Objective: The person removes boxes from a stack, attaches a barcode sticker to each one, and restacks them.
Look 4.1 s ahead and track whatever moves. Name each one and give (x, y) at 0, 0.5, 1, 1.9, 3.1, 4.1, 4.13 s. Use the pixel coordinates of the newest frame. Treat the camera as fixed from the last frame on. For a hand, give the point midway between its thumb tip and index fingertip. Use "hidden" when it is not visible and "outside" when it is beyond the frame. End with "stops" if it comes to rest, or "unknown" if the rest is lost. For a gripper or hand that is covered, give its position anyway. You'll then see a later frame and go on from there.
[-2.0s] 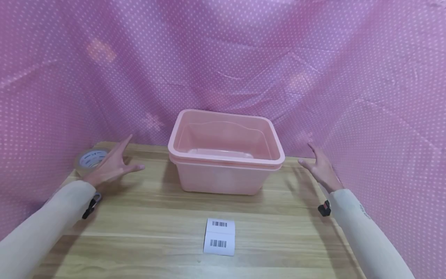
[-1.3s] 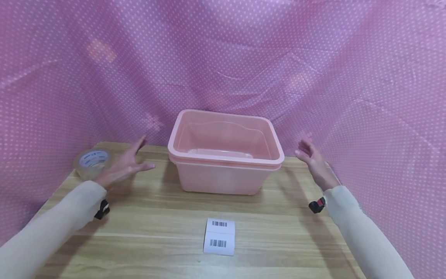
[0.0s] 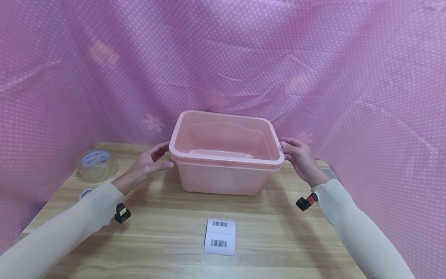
pink plastic bin: (226, 142) (226, 142) (227, 142) (227, 140) (229, 133) (234, 123) (234, 122)
right hand: (277, 141) (272, 140) (267, 142) (268, 137) (274, 128) (286, 116) (286, 116)

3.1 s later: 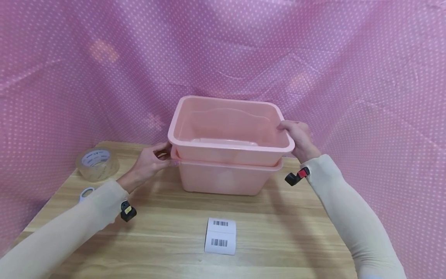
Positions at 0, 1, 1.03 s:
pink plastic bin: (230, 132) (235, 122) (235, 121)
right hand: (275, 127) (286, 115) (287, 115)

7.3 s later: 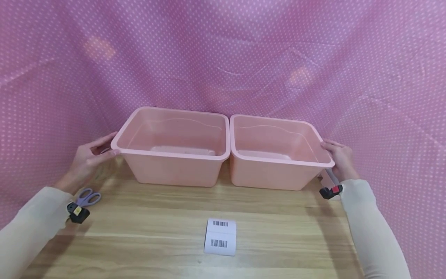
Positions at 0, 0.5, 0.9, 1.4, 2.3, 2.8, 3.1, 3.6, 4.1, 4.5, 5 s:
barcode sticker backing sheet: (220, 238) (220, 238) (220, 238) (220, 238) (220, 238) (220, 238) (220, 238) (220, 238) (218, 238) (217, 238) (216, 222)
white barcode sticker: (221, 224) (221, 224) (221, 224) (221, 224) (221, 224) (221, 224) (221, 224) (221, 224) (219, 224) (220, 223) (221, 211)
left hand: (115, 143) (114, 143) (113, 143) (110, 142) (132, 161) (184, 196) (194, 209) (200, 224) (206, 228) (210, 224) (213, 209)
right hand: (317, 140) (318, 139) (320, 141) (321, 141) (302, 149) (251, 178) (229, 195) (217, 216) (217, 229) (215, 227) (216, 214)

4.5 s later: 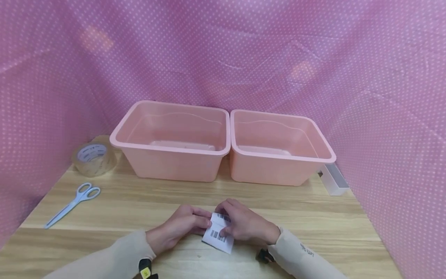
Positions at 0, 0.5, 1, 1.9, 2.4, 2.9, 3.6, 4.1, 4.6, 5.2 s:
barcode sticker backing sheet: (217, 234) (217, 218) (222, 199) (223, 203) (223, 203) (224, 202) (226, 202) (227, 204) (227, 204) (224, 231)
white barcode sticker: (220, 219) (221, 207) (224, 188) (224, 191) (225, 191) (228, 191) (238, 190) (240, 188) (245, 183) (243, 179)
left hand: (210, 220) (213, 205) (215, 185) (219, 189) (219, 189) (220, 190) (219, 191) (220, 193) (218, 194) (221, 216)
right hand: (216, 222) (216, 210) (218, 188) (222, 189) (223, 189) (225, 186) (233, 180) (238, 178) (248, 173) (244, 173)

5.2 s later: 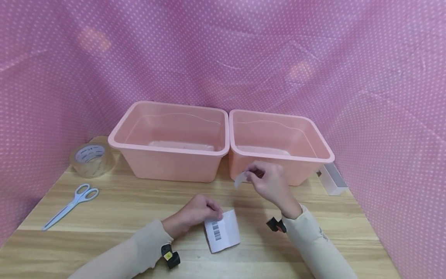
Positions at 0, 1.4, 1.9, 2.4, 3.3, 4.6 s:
barcode sticker backing sheet: (222, 231) (217, 239) stops
white barcode sticker: (241, 179) (218, 187) (212, 186) (201, 178) (180, 168) (170, 162)
left hand: (219, 216) (201, 173) (198, 179) (187, 175) (165, 163) (155, 158)
right hand: (242, 173) (227, 181) (220, 181) (212, 174) (190, 167) (182, 167)

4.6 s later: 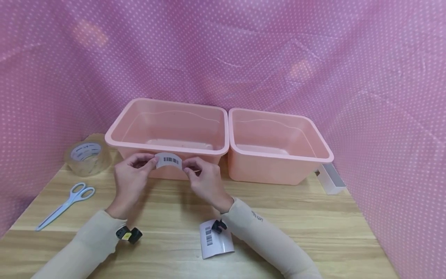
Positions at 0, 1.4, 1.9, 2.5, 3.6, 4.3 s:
white barcode sticker: (169, 160) (170, 160) (171, 165) (177, 186) (176, 190) (176, 184)
left hand: (154, 157) (152, 157) (157, 158) (171, 191) (163, 197) (167, 185)
right hand: (181, 166) (182, 165) (182, 164) (180, 174) (177, 181) (179, 178)

